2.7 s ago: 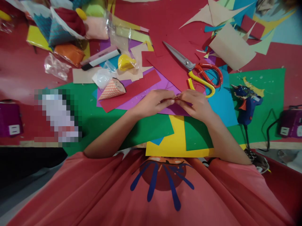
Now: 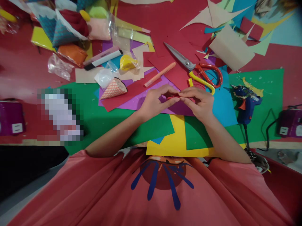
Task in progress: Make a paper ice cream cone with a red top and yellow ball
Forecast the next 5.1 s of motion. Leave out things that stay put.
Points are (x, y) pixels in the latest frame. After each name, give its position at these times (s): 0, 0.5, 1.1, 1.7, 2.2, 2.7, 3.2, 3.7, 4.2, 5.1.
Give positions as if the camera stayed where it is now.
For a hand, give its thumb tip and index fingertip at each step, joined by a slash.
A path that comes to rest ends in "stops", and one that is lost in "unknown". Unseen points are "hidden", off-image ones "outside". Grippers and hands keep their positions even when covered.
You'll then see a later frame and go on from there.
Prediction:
red paper flower cutout: (176, 96) (178, 96) (177, 92) (181, 94) (179, 94) (177, 97) (180, 91) (181, 96) (180, 91) (179, 94)
left hand: (182, 100)/(179, 97) (181, 99)/(177, 99) (178, 92)/(178, 87) (180, 103)/(181, 99) (180, 101)/(175, 101) (181, 99)/(170, 101) (180, 100)/(177, 96) (181, 105)/(181, 93) (178, 97)/(174, 96) (180, 102)/(178, 91)
right hand: (179, 98)/(176, 98) (179, 99)/(177, 100) (179, 96)/(179, 87) (180, 93)/(181, 95) (180, 93)/(179, 95) (182, 100)/(174, 99) (183, 90)/(179, 88) (181, 93)/(180, 93) (180, 97)/(176, 96) (179, 102)/(184, 99)

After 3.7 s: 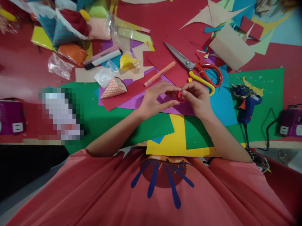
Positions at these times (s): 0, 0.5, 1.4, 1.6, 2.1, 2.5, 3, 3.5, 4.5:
left hand: (181, 104)/(181, 93) (178, 96)/(174, 95) (180, 101)/(178, 90) (179, 100)/(179, 91) (180, 103)/(178, 91) (180, 99)/(176, 89) (181, 98)/(176, 91) (181, 99)/(176, 93) (176, 90)/(178, 85)
right hand: (181, 92)/(180, 92) (179, 96)/(176, 95) (179, 101)/(184, 98) (181, 99)/(185, 96) (184, 91)/(185, 88) (182, 95)/(180, 87) (181, 94)/(182, 89) (179, 96)/(181, 93) (181, 96)/(184, 90)

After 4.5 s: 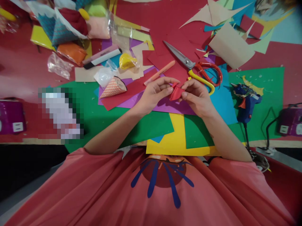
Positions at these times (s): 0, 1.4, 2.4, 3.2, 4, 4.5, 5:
left hand: (175, 89)/(177, 85) (177, 91)/(172, 93) (178, 97)/(171, 88) (174, 89)/(172, 89) (176, 95)/(174, 94) (176, 93)/(173, 90) (177, 92)/(176, 91)
right hand: (180, 95)/(183, 90) (178, 100)/(180, 92) (180, 92)/(182, 87) (178, 97)/(181, 81) (182, 91)/(180, 89) (182, 91)/(182, 90) (181, 93)/(180, 88)

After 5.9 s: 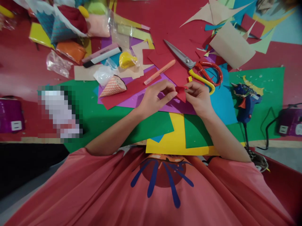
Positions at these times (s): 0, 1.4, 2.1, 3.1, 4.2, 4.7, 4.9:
red paper flower cutout: (181, 93) (177, 93) (179, 95) (178, 96) (174, 94) (176, 101) (177, 101)
left hand: (179, 94)/(174, 94) (179, 91)/(173, 93) (181, 93)/(173, 95) (179, 91)/(173, 90) (173, 91)/(168, 92) (180, 100)/(173, 100) (182, 98)/(174, 99)
right hand: (178, 92)/(181, 93) (176, 99)/(178, 77) (178, 100)/(178, 81) (187, 89)/(181, 84) (184, 99)/(181, 101) (186, 92)/(185, 97) (189, 88)/(187, 92)

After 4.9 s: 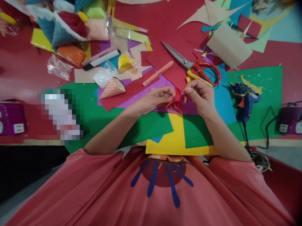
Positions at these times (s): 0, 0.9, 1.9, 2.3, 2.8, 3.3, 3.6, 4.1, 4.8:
red paper flower cutout: (175, 101) (173, 88) (173, 91) (176, 93) (174, 88) (176, 92) (177, 93) (176, 89) (175, 93)
left hand: (179, 99)/(172, 99) (173, 81)/(165, 87) (173, 89)/(167, 92) (175, 92)/(169, 92) (172, 87)/(168, 88) (175, 91)/(170, 90) (176, 92)/(170, 92) (170, 87)/(169, 90) (172, 95)/(172, 91)
right hand: (186, 88)/(185, 93) (176, 106)/(180, 84) (183, 94)/(184, 88) (184, 91)/(186, 91) (178, 100)/(176, 98) (182, 95)/(177, 95) (181, 93)/(181, 94) (180, 93)/(179, 82) (179, 95)/(176, 94)

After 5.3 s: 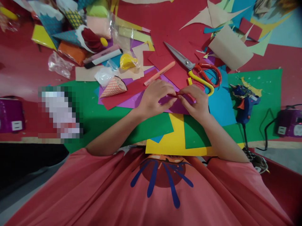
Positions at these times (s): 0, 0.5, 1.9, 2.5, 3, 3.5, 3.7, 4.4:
red paper flower cutout: (177, 94) (176, 96) (176, 95) (173, 97) (178, 92) (183, 98) (175, 100) (180, 122)
orange crosshatched paper cone: (115, 87) (115, 87) (115, 87) (127, 86) (147, 87) stops
left hand: (176, 98)/(174, 97) (174, 95)/(172, 97) (120, 89)/(115, 68) (135, 94)/(129, 80) (176, 107)/(178, 74) (177, 97)/(186, 84) (175, 104)/(176, 102) unknown
right hand: (177, 96)/(177, 97) (178, 96)/(175, 98) (181, 92)/(177, 93) (177, 97)/(172, 98) (185, 93)/(180, 93) (184, 94)/(181, 97) (179, 97)/(175, 99) (184, 120)/(184, 120)

